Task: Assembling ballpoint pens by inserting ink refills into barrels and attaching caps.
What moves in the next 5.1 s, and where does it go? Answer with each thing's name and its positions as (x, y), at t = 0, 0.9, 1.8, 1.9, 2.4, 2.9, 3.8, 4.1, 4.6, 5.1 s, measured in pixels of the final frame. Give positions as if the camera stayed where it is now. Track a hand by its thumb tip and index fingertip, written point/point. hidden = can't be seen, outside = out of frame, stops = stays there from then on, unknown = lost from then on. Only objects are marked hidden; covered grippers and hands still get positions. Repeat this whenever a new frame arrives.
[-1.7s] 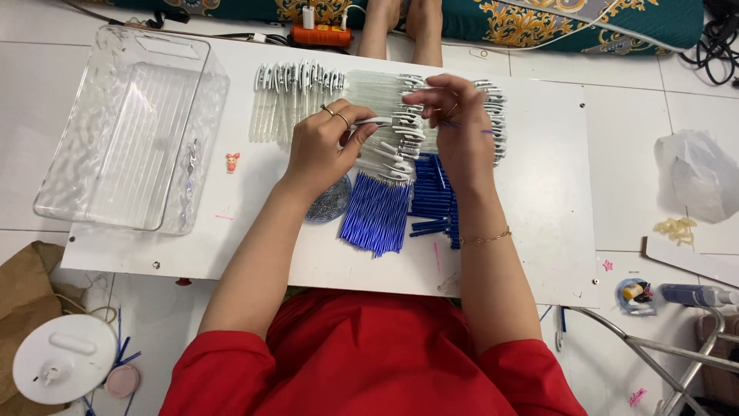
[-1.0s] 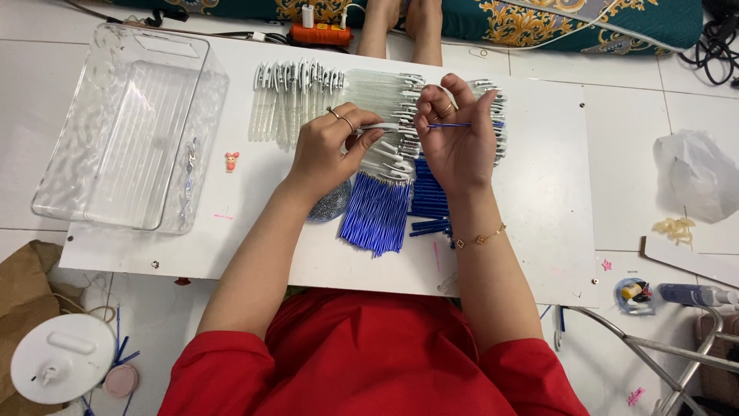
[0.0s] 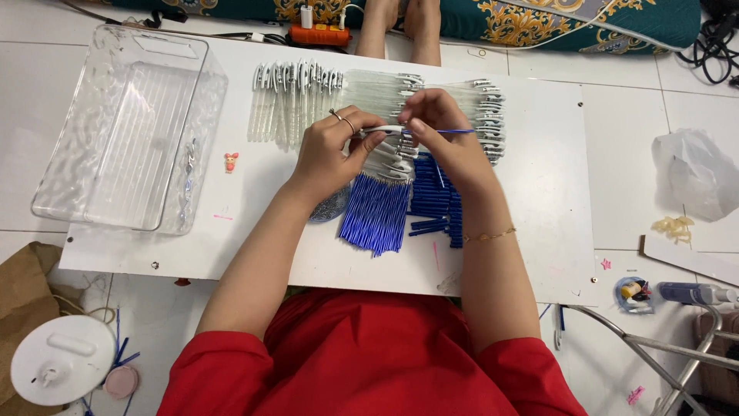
clear pen barrel with white clip: (372, 131) (372, 130) (368, 143) (367, 141) (367, 135) (361, 130) (353, 122) (355, 123) (367, 126) (371, 118)
thin blue ink refill: (443, 132) (439, 126) (402, 143) (402, 141) (394, 133) (390, 126) (384, 116) (386, 118) hidden hidden
dark blue pen cap tube: hidden hidden hidden hidden hidden (439, 113) (435, 106) (429, 109) (406, 122) (395, 116)
left hand: (385, 129)/(384, 127) (385, 128)/(383, 128) (399, 145)/(369, 148) (395, 142)/(367, 146) (388, 136)/(362, 135) (383, 129)/(358, 130) (377, 122)/(352, 127) (379, 122)/(353, 128) (384, 130)/(371, 124) (375, 121)/(381, 106)
right hand: (411, 122)/(408, 99) (509, 90)/(441, 91) (425, 126)/(402, 93) (449, 99)/(447, 76) (434, 172)/(440, 165) (449, 105)/(445, 104) (448, 100)/(444, 96) (441, 103)/(438, 100) (402, 122)/(399, 119) (402, 123)/(399, 89)

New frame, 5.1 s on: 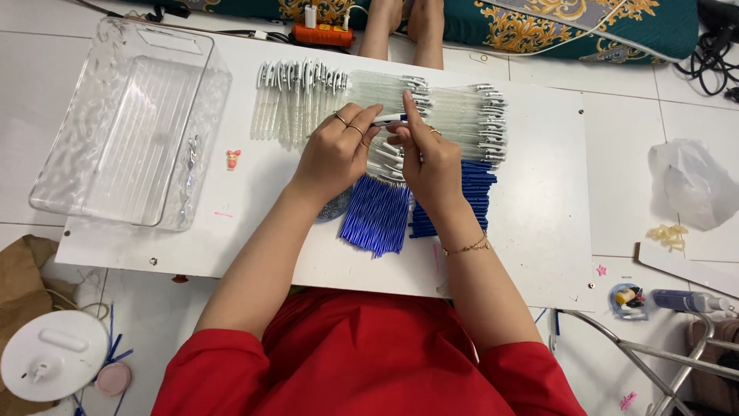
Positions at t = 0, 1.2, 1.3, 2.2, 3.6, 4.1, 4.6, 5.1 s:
clear pen barrel with white clip: (376, 120) (194, 81) (193, 86) (178, 143) stops
dark blue pen cap tube: (398, 118) (203, 62) hidden hidden hidden hidden hidden hidden
small metal spring: hidden hidden hidden hidden hidden (330, 169) (357, 133) (373, 131)
left hand: (379, 122)/(384, 108) (193, 102)/(186, 93) (192, 97)/(186, 110) (335, 197)/(330, 191) (321, 192)/(314, 185) (325, 173)/(319, 171) (358, 131)/(353, 132) (374, 124)/(366, 126)
right hand: (405, 126)/(404, 91) (435, 112)/(425, 116) (427, 116)/(423, 119) (401, 202)/(397, 184) (389, 156)/(397, 147) (391, 155)/(393, 145) (398, 153)/(396, 148) (415, 119)/(415, 119)

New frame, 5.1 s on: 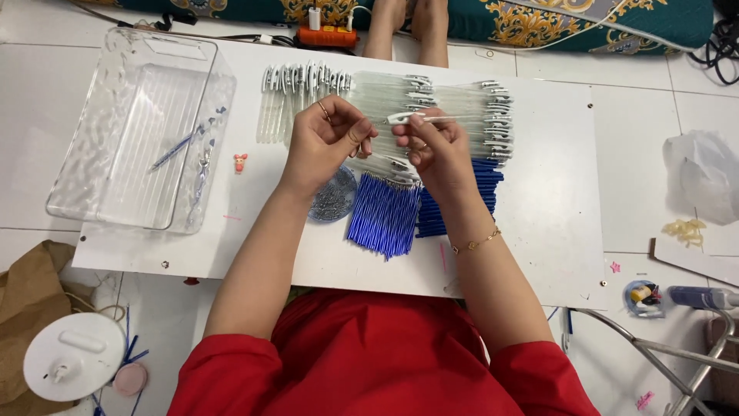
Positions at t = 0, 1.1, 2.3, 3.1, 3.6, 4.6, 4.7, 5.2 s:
clear pen barrel with white clip: (423, 118) (414, 126) (288, 104) (336, 112) (363, 138) (354, 144) (349, 144) (330, 132)
thin blue ink refill: hidden hidden hidden (383, 154) (431, 113) (392, 128) (382, 132) (355, 115)
left hand: (373, 120)/(366, 122) (369, 119)/(360, 121) (255, 87)/(281, 89) (343, 111)/(360, 96) (385, 138)/(385, 131) (386, 136)/(374, 147) (382, 131)/(371, 148) (356, 113)/(351, 136)
right hand: (416, 114)/(416, 115) (400, 121)/(400, 120) (375, 200)/(363, 196) (399, 148)/(393, 147) (410, 117)/(418, 111) (393, 128)/(373, 125) (383, 135)/(370, 151) (358, 184)/(359, 176)

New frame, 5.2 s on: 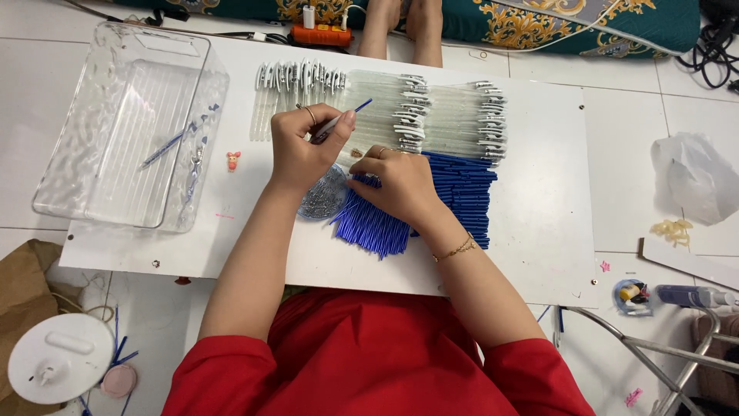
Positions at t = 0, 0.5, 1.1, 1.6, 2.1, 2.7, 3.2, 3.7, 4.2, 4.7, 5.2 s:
clear pen barrel with white clip: (327, 128) (330, 130) (336, 131) (349, 139) (350, 142) (348, 142) (350, 144) (354, 146) (368, 144) stops
thin blue ink refill: (352, 112) (357, 115) (364, 117) (378, 129) (379, 132) (378, 130) (381, 134) hidden hidden hidden hidden
dark blue pen cap tube: hidden hidden hidden (437, 123) (422, 120) (412, 121) (402, 128) (389, 137) (393, 136) (404, 138) (401, 133)
left hand: (354, 110)/(348, 133) (354, 112)/(350, 133) (360, 114)/(355, 136) (373, 128)/(364, 144) (375, 134)/(366, 146) (371, 134)/(362, 148) (373, 137)/(366, 148) (375, 143)/(368, 150) (374, 146)/(386, 144) (380, 146)/(382, 147) (379, 144)/(383, 145)
right hand: (355, 182)/(355, 174) (430, 163)/(427, 151) (434, 175)/(431, 163) (428, 128)/(431, 117) (425, 110)/(416, 97) (418, 113)/(410, 110) (405, 121)/(398, 121) (394, 127)/(387, 129) (400, 126)/(383, 116) (401, 139)/(393, 98) (399, 132)/(396, 125)

